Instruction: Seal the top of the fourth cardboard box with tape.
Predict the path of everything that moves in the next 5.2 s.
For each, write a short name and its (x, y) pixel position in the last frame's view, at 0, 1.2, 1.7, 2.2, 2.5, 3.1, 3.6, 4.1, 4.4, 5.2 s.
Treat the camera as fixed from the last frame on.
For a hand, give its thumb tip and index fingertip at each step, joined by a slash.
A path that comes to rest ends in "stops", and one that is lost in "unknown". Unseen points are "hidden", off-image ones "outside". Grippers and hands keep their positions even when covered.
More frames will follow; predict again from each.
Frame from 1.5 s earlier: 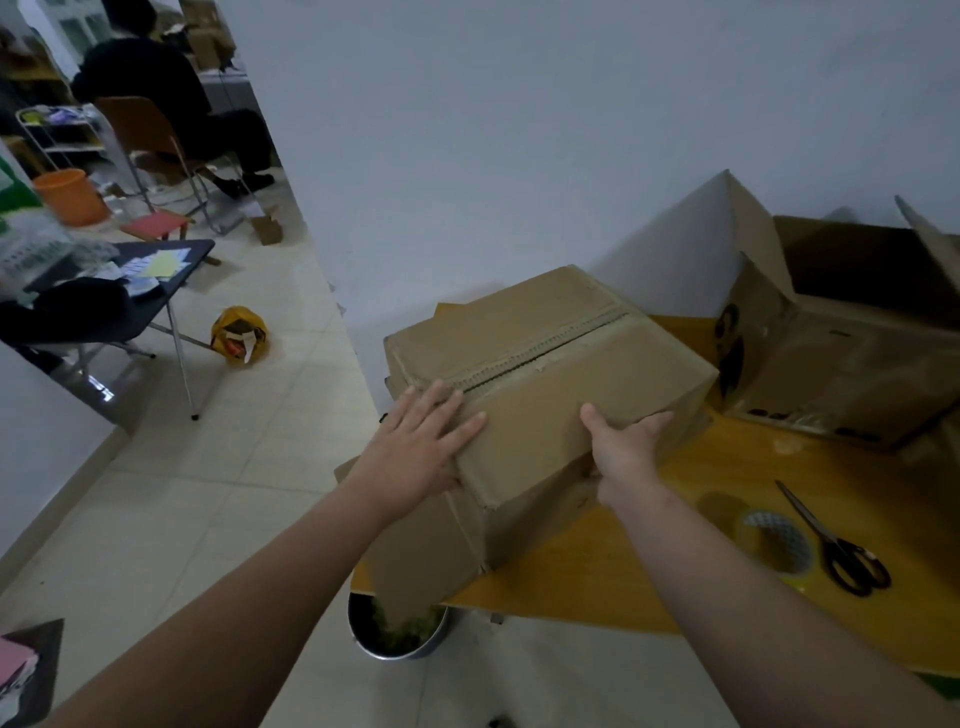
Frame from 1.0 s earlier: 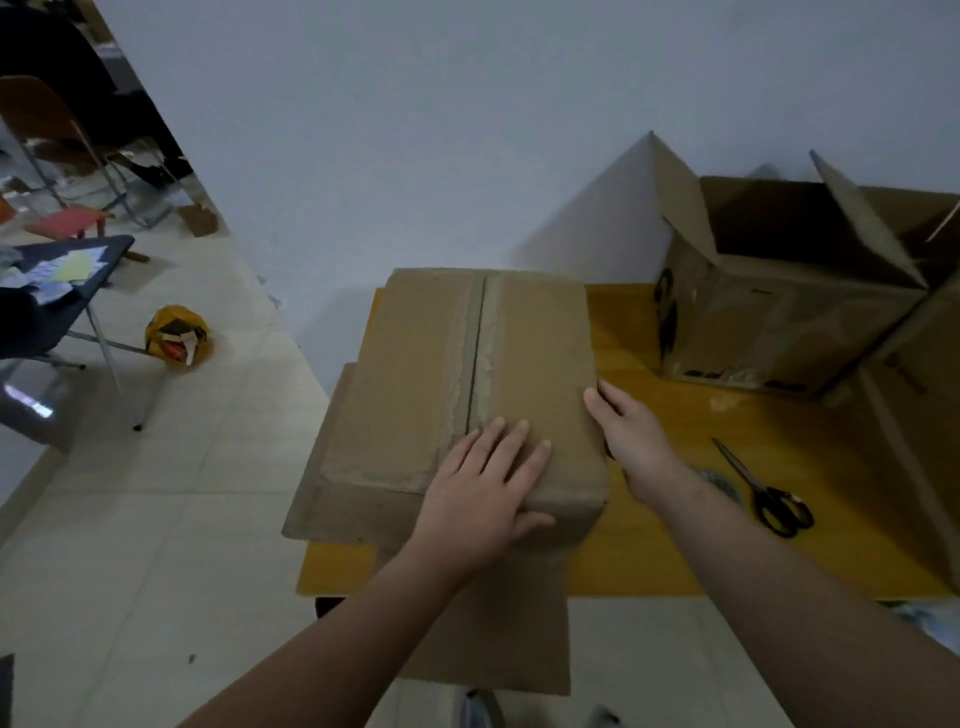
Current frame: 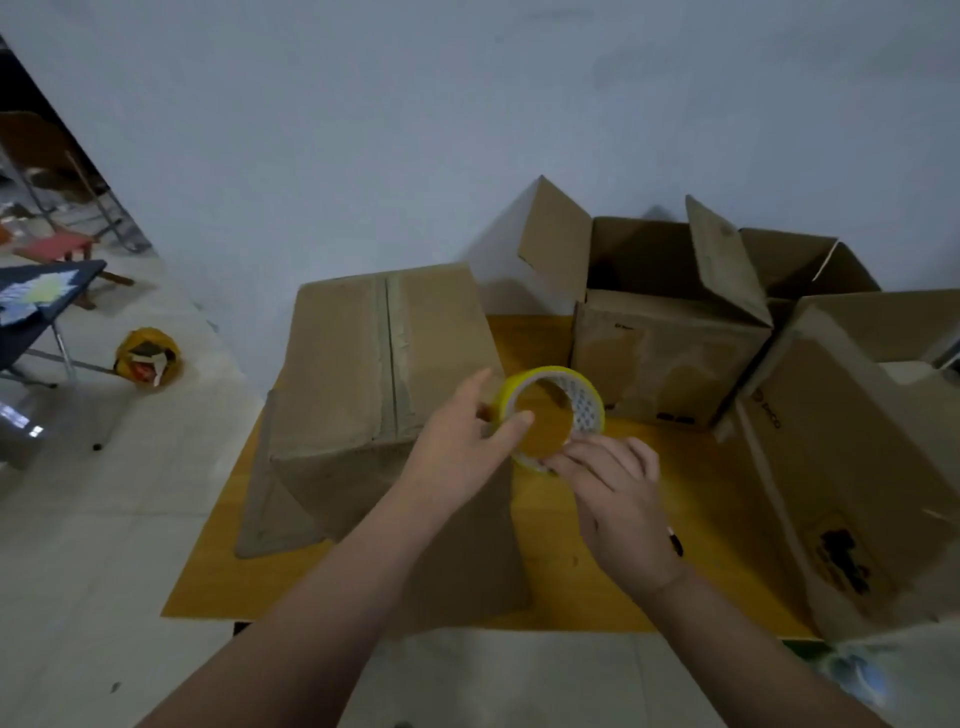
yellow tape roll: (550, 419) (391, 451) (367, 437) (337, 450) (333, 452) (347, 445) (342, 439) (345, 440) (346, 439) (343, 423)
left hand: (531, 410)/(501, 368) (328, 445)/(337, 464) (216, 449)/(227, 462) (231, 460)/(232, 471) (264, 469)/(268, 494) (236, 477)/(244, 477) (288, 537)/(283, 467) (283, 490)/(273, 441) (316, 486)/(314, 399) (334, 473)/(312, 422)
right hand: (579, 471)/(547, 457) (414, 401)/(401, 445) (336, 391)/(342, 392) (305, 395)/(315, 405) (308, 399)/(315, 409) (311, 398)/(323, 402) (307, 395)/(306, 401) (308, 392)/(309, 398) (308, 393)/(311, 396) (346, 377)/(378, 411)

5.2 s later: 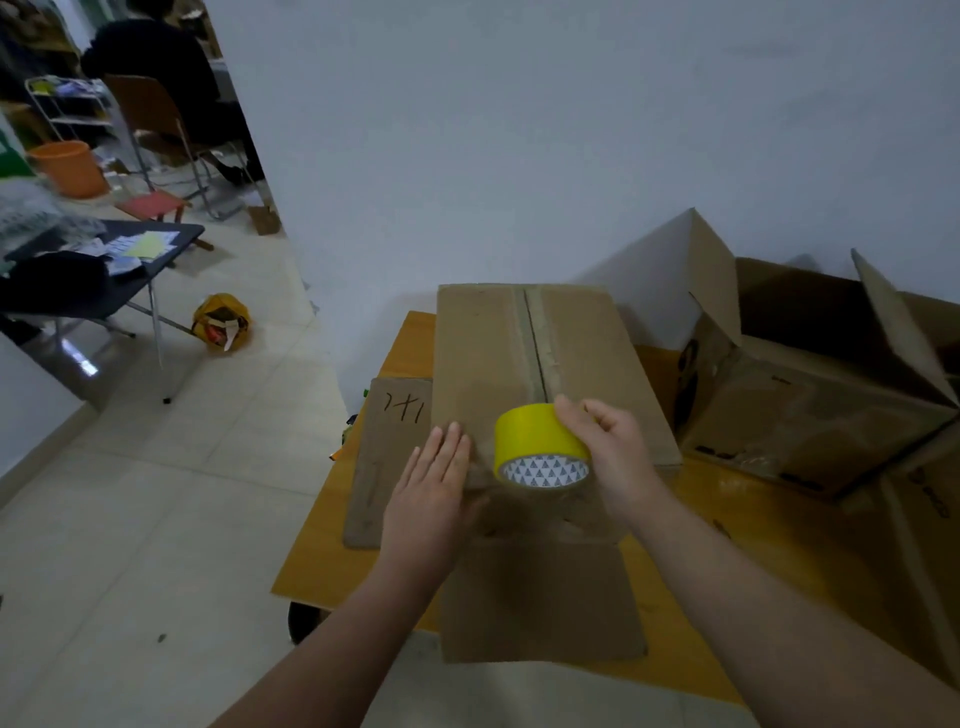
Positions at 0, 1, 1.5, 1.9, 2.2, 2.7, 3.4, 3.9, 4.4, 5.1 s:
brown cardboard box with handwriting: (537, 413) (545, 422) (548, 424) (554, 425) (558, 423) (567, 422) (566, 423) (547, 408) (542, 414) (527, 408)
yellow tape roll: (542, 446) (653, 471) (692, 438) (741, 472) (738, 474) (727, 485) (705, 527) (629, 534) (595, 565) (587, 591)
left hand: (485, 487)/(465, 430) (573, 501)/(552, 430) (555, 513)/(525, 446) (546, 512)/(540, 448) (544, 513)/(539, 451) (630, 487)/(607, 425) (602, 523)/(604, 471) (543, 486)/(540, 451) (528, 518)/(514, 477) (561, 552)/(519, 530)
right hand: (553, 400)/(571, 438) (602, 397)/(636, 430) (632, 370)/(699, 391) (662, 432)/(713, 440) (660, 438)/(718, 443) (652, 446)/(700, 455) (661, 475)/(715, 499) (612, 481)/(648, 502) (586, 507)/(572, 515) (580, 490)/(548, 443)

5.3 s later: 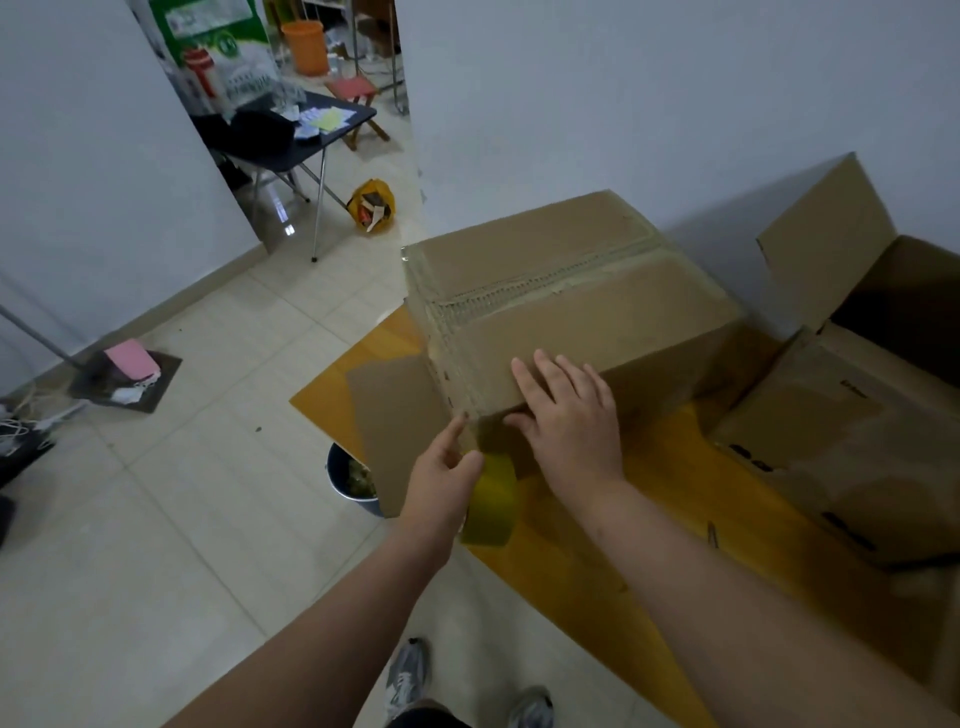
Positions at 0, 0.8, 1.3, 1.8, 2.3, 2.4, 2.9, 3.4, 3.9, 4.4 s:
yellow tape roll: (489, 498) (482, 485) (474, 477) (493, 484) (499, 485) (499, 488) (485, 489) (486, 504) (474, 509) (465, 552)
black-handled scissors: (713, 537) (713, 537) (718, 565) (723, 589) (728, 610) (730, 606) (578, 517) (554, 467) (527, 450) (552, 494)
left hand: (480, 452)/(463, 406) (482, 455)/(453, 420) (468, 428)/(460, 430) (488, 457)/(452, 447) (516, 491)/(518, 508) (509, 494)/(516, 521) (474, 453)/(457, 441) (463, 448)/(467, 456) (461, 448)/(467, 453) (456, 489)/(459, 497)
right hand: (512, 423)/(524, 371) (469, 391)/(461, 340) (476, 421)/(479, 345) (532, 408)/(517, 374) (735, 650)/(742, 610) (725, 649)/(735, 613) (581, 542)/(569, 492) (550, 489)/(536, 461) (530, 471)/(514, 448) (546, 526)/(544, 486)

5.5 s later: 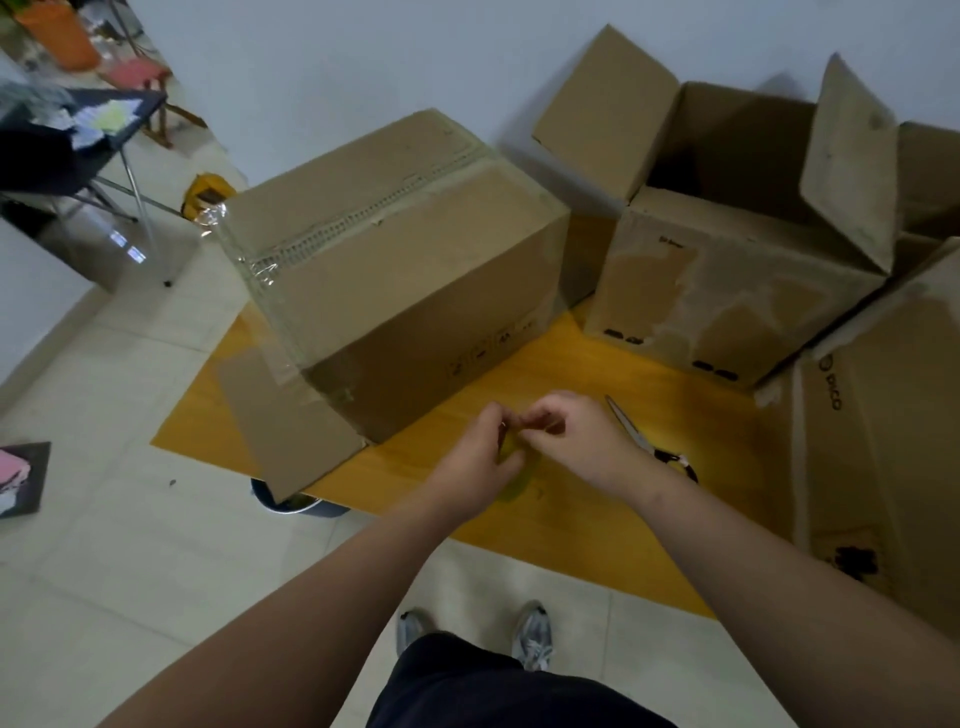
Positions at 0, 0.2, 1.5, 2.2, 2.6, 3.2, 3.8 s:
brown cardboard box with handwriting: (398, 278) (398, 278) (398, 278) (398, 278) (367, 262) (290, 275) (292, 263)
yellow tape roll: (511, 465) (499, 445) (493, 404) (498, 431) stops
left hand: (528, 445)/(522, 424) (518, 423)/(502, 380) (532, 403)/(533, 388) (481, 393)/(475, 392) (236, 326)/(294, 280) (286, 341)/(335, 303) (303, 325)/(340, 274)
right hand: (518, 430)/(516, 423) (510, 403)/(519, 411) (558, 402)/(575, 415) (510, 350)/(515, 323) (352, 285)/(464, 305) (374, 257)/(416, 249) (384, 351)/(396, 320)

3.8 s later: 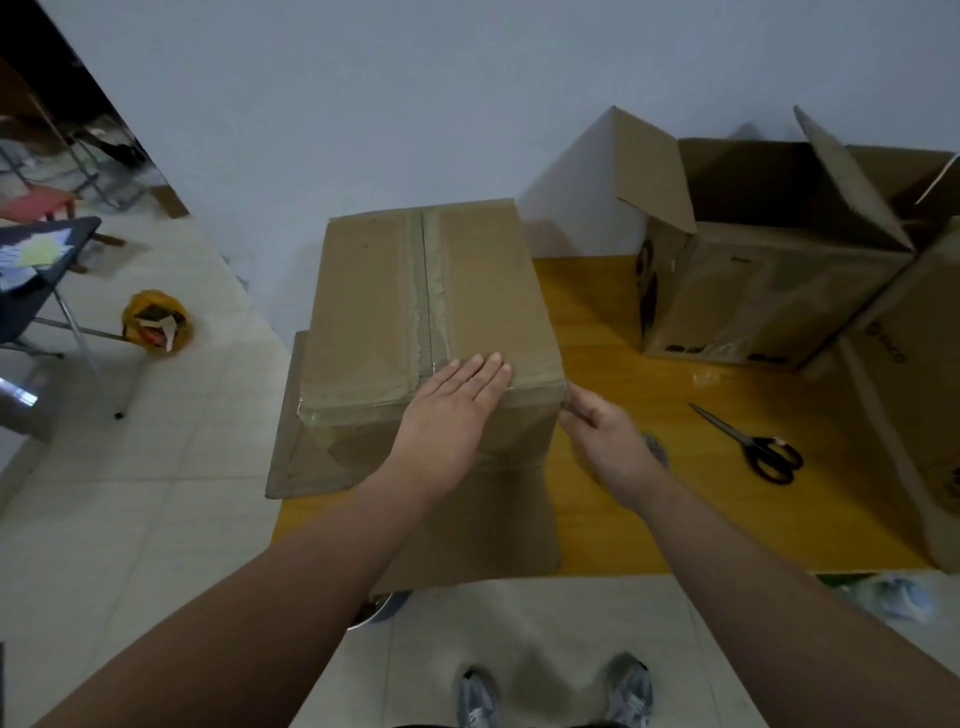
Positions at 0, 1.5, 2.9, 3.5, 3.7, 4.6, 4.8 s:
brown cardboard box with handwriting: (427, 345) (427, 341) (435, 339) (443, 337) (440, 335) (443, 348) (446, 357)
left hand: (477, 398)/(512, 341) (337, 370)/(353, 361) (416, 388)/(397, 350) (519, 384)/(497, 353) (477, 395)/(460, 358) (373, 314)/(332, 308) (356, 313)/(334, 330)
right hand: (554, 404)/(543, 375) (429, 344)/(438, 332) (503, 393)/(514, 356) (531, 323)/(527, 305) (534, 335)/(529, 307) (484, 304)/(532, 295) (493, 310)/(543, 296)

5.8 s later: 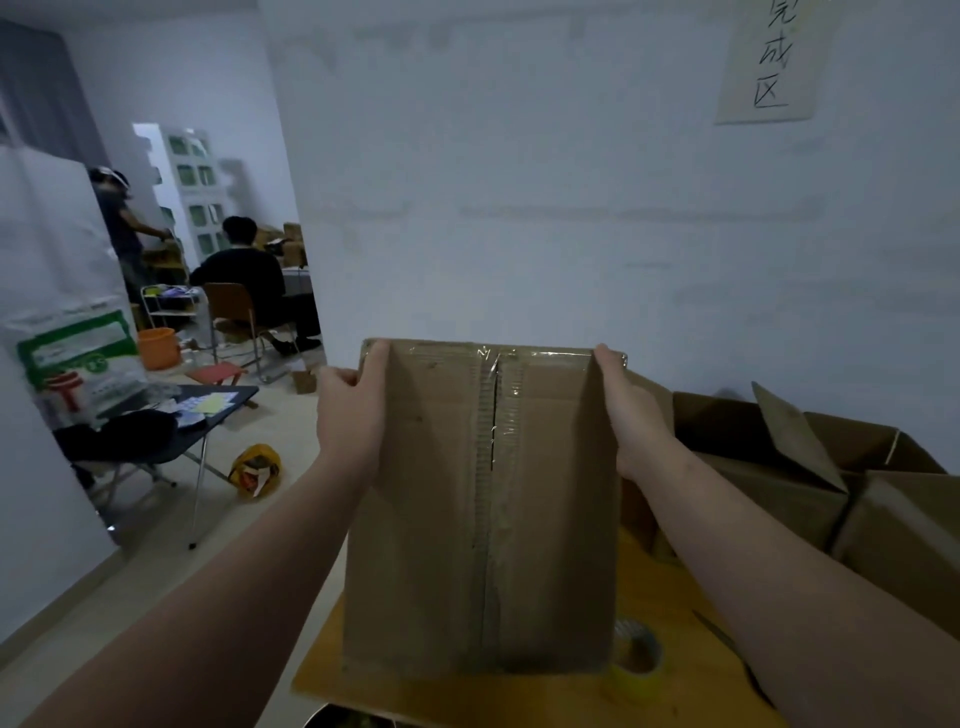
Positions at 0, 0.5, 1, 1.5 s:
brown cardboard box with handwriting: (487, 507) (498, 386) (481, 559) (490, 515)
left hand: (374, 338)/(367, 368) (382, 411)/(388, 398) (394, 529)/(367, 520) (437, 534)/(441, 482)
right hand: (595, 344)/(605, 386) (596, 421)/(617, 385) (565, 515)/(579, 496) (556, 484)/(593, 481)

